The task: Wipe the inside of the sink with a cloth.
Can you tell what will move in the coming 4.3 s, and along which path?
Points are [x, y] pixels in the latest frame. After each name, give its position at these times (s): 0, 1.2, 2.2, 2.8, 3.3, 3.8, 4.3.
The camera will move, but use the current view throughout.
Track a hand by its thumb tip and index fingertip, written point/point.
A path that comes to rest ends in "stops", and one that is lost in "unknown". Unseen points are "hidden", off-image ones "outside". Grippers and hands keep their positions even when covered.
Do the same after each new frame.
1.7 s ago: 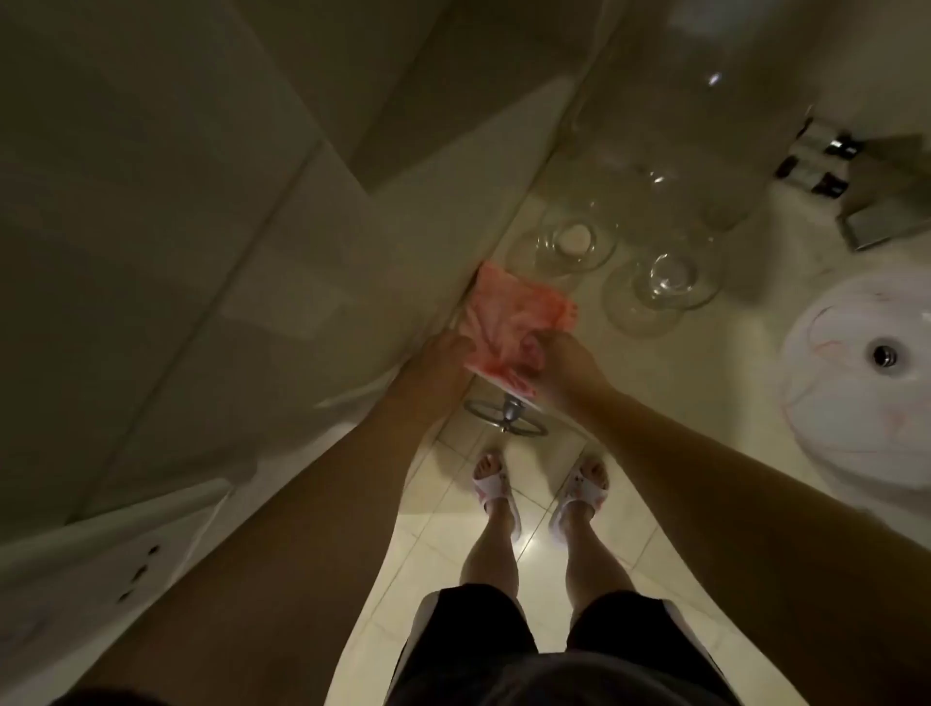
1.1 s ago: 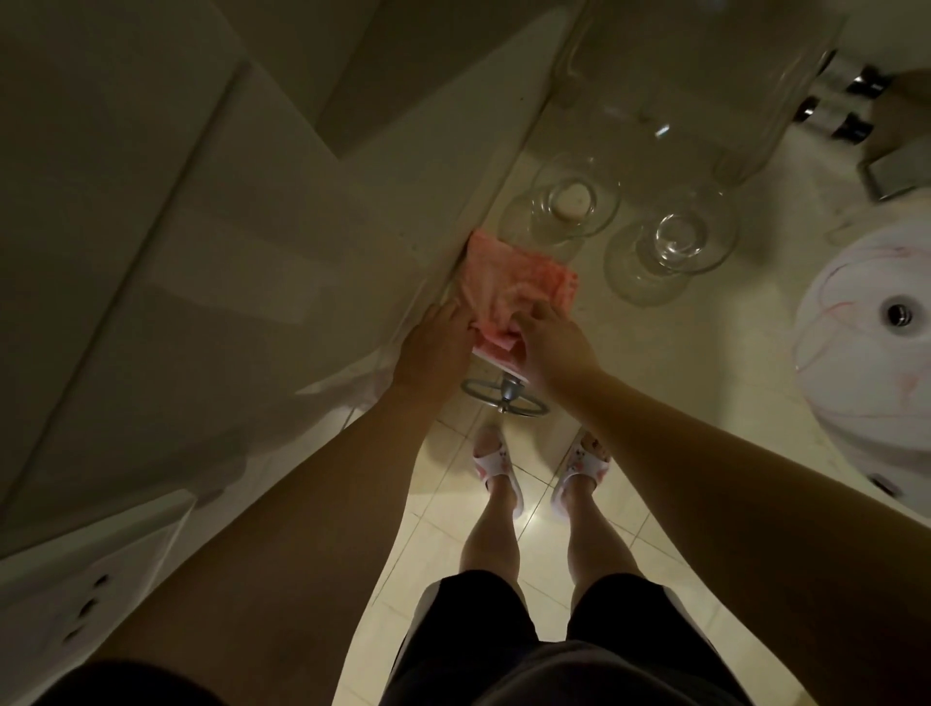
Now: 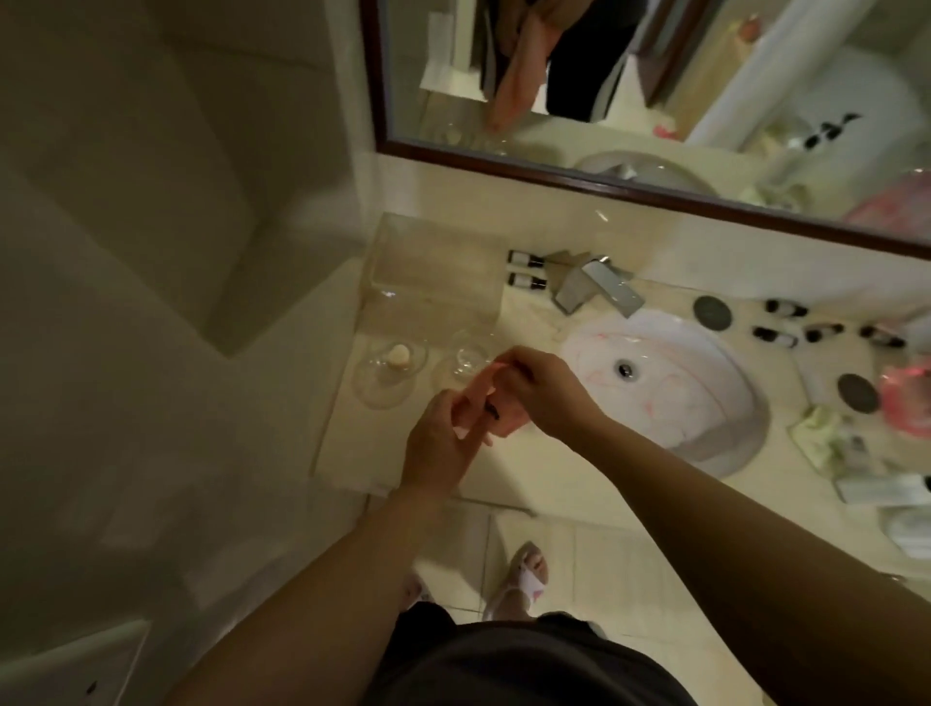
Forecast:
pink cleaning cloth: [495, 403] [755, 417] [709, 383] [672, 422] [661, 441] [655, 425] [656, 426]
left hand: [490, 410]/[472, 411] [758, 398]/[744, 389] [686, 363]/[683, 369] [656, 407]/[654, 411] [657, 449]/[649, 446] [651, 423]/[643, 420] [658, 429]/[649, 427]
right hand: [511, 368]/[494, 372] [785, 392]/[763, 390] [733, 380]/[733, 376] [691, 409]/[700, 424] [678, 454]/[678, 451] [672, 430]/[671, 432] [669, 438]/[675, 435]

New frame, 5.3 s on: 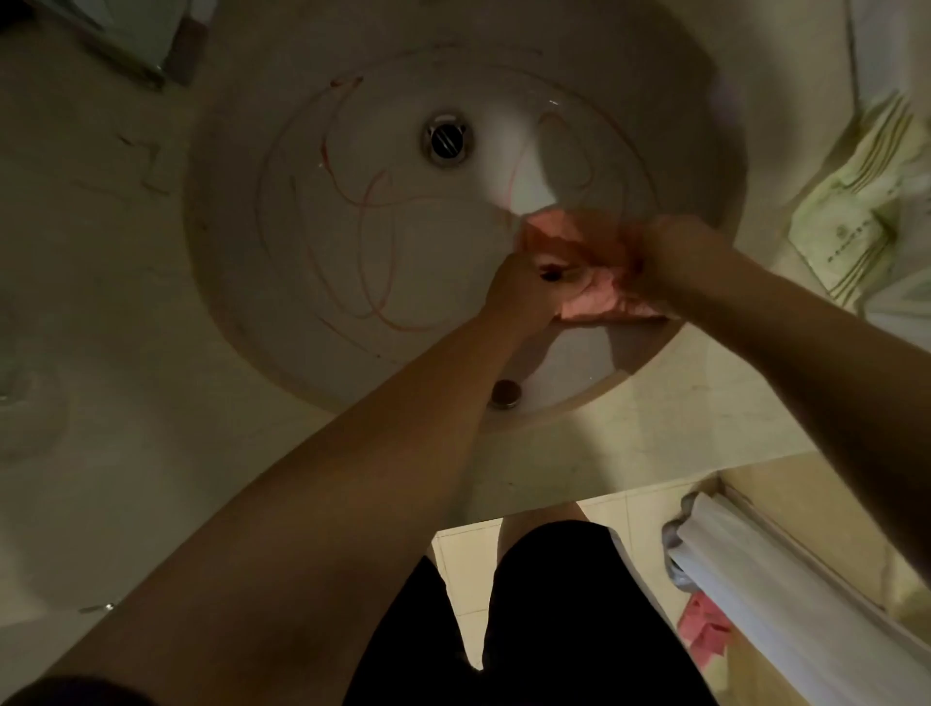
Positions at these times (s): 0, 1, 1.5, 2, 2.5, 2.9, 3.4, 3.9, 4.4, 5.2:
pink cleaning cloth: [586, 266] [556, 277] [575, 252] [570, 246] [569, 222] [567, 198] [552, 229] [563, 204] [557, 177] [548, 210]
left hand: [584, 275]/[574, 274] [542, 294]/[529, 296] [559, 256]/[551, 253] [551, 255]/[545, 259] [555, 231]/[548, 234] [548, 210]/[539, 210] [542, 244]/[532, 242] [550, 205]/[537, 204] [546, 189]/[539, 188] [532, 206]/[529, 221]
right hand: [615, 268]/[624, 240] [579, 298]/[595, 276] [615, 226]/[614, 214] [614, 250]/[614, 228] [593, 215]/[598, 184] [597, 207]/[603, 204] [569, 252]/[574, 221] [583, 199]/[586, 180] [574, 190]/[582, 173] [572, 213]/[567, 218]

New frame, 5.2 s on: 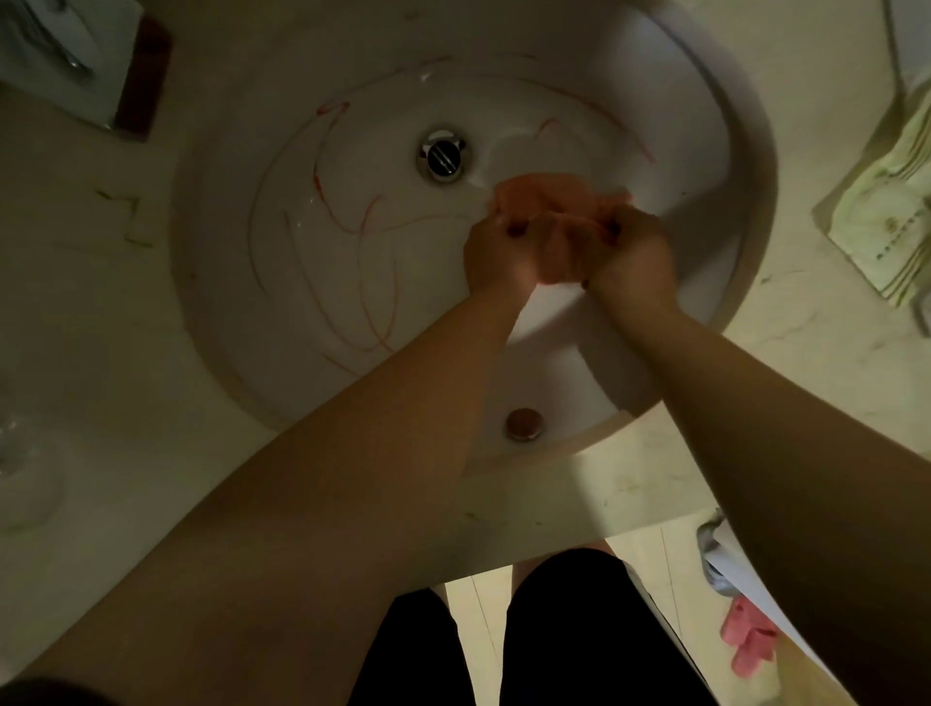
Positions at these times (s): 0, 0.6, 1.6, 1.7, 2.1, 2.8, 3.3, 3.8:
pink cleaning cloth: [556, 223] [567, 121] [529, 101] [530, 99] [580, 131] [399, 102] [515, 73] [448, 84]
left hand: [539, 219]/[536, 235] [551, 127]/[549, 135] unknown
right hand: [583, 224]/[578, 229] [595, 135]/[587, 124] [546, 92]/[548, 83] [551, 99]/[550, 93] [607, 143]/[589, 136] [421, 85]/[412, 102] [547, 79]/[534, 92] [460, 70]/[450, 87]

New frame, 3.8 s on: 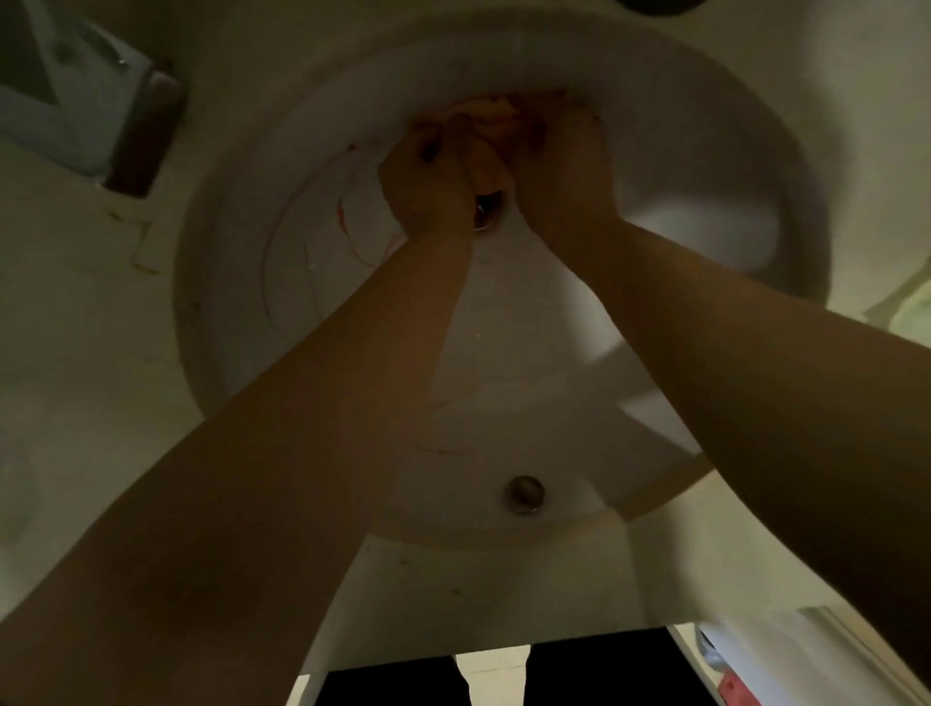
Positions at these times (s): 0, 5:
pink cleaning cloth: [490, 134] [357, 347]
right hand: [504, 125]/[491, 137] [372, 337]/[368, 331]

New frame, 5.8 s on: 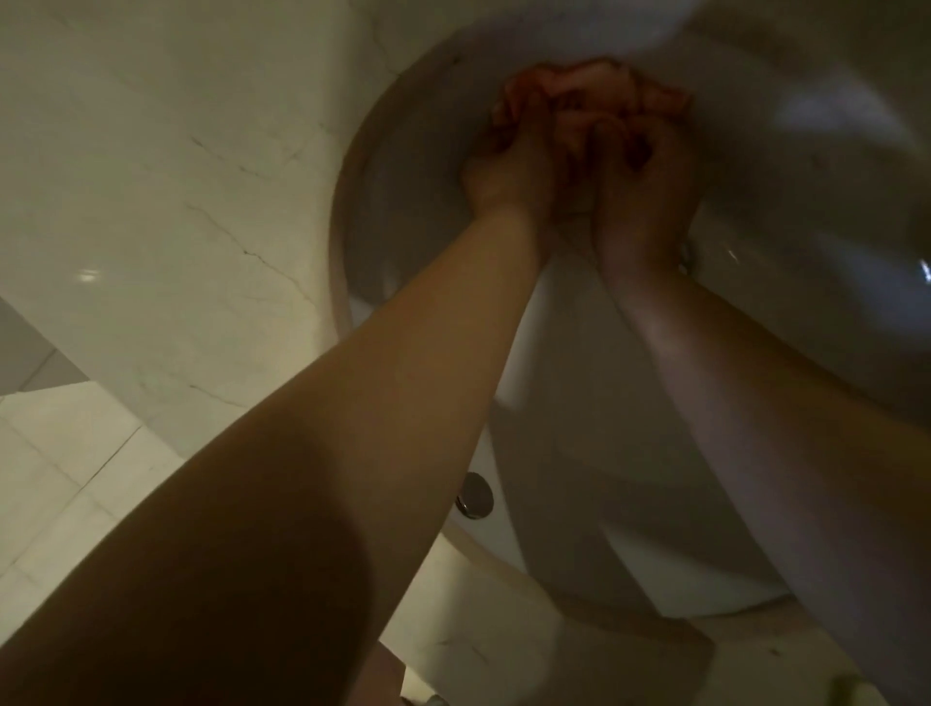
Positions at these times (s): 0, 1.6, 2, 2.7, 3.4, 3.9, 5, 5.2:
pink cleaning cloth: [585, 109] [583, 250] [567, 352] [577, 320] [564, 162] [679, 184] [692, 246] [677, 270]
left hand: [533, 116]/[552, 127] [569, 232]/[536, 242] [534, 333]/[515, 333] [553, 306]/[546, 317] unknown
right hand: [608, 127]/[595, 142] [590, 258]/[603, 270] [578, 367]/[583, 378] [585, 331]/[590, 342] [577, 172]/[579, 183] [693, 192]/[683, 188] [693, 261]/[701, 243] [667, 295]/[661, 310]

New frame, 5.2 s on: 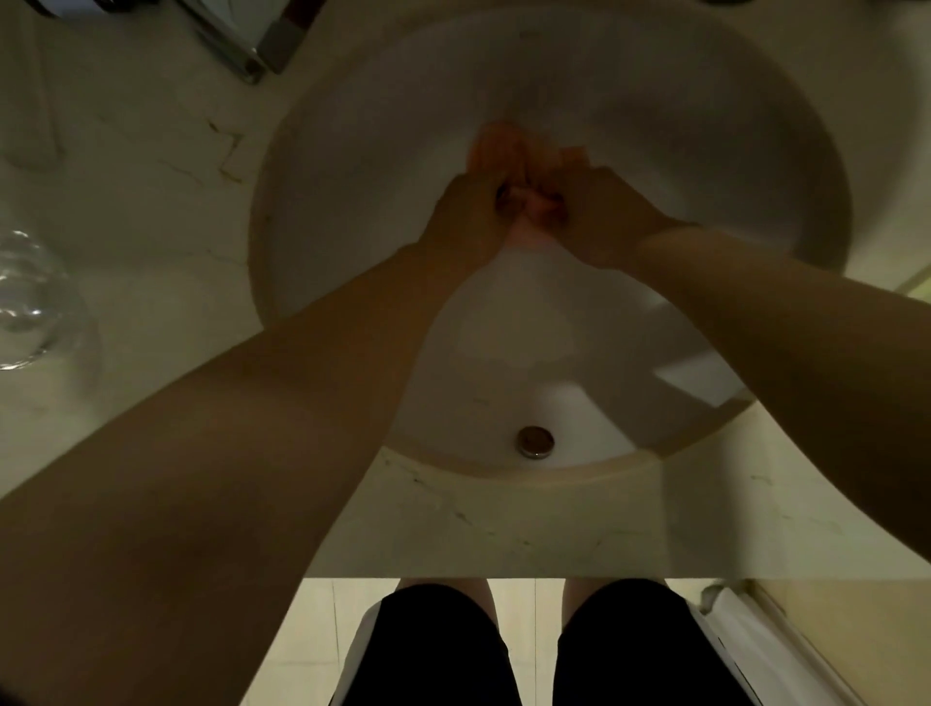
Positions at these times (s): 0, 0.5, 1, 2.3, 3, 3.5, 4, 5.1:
pink cleaning cloth: [527, 178] [528, 152] [524, 192] [522, 194] [521, 191] [493, 175] [491, 184] [561, 96]
left hand: [515, 194]/[507, 201] [507, 175]/[518, 150] [514, 215]/[515, 197] unknown
right hand: [533, 202]/[545, 209] [534, 175]/[532, 141] [541, 217]/[530, 208] [549, 207]/[524, 183] [539, 182]/[516, 166] [510, 181]/[488, 168] [526, 184]/[511, 167] [576, 120]/[562, 115]

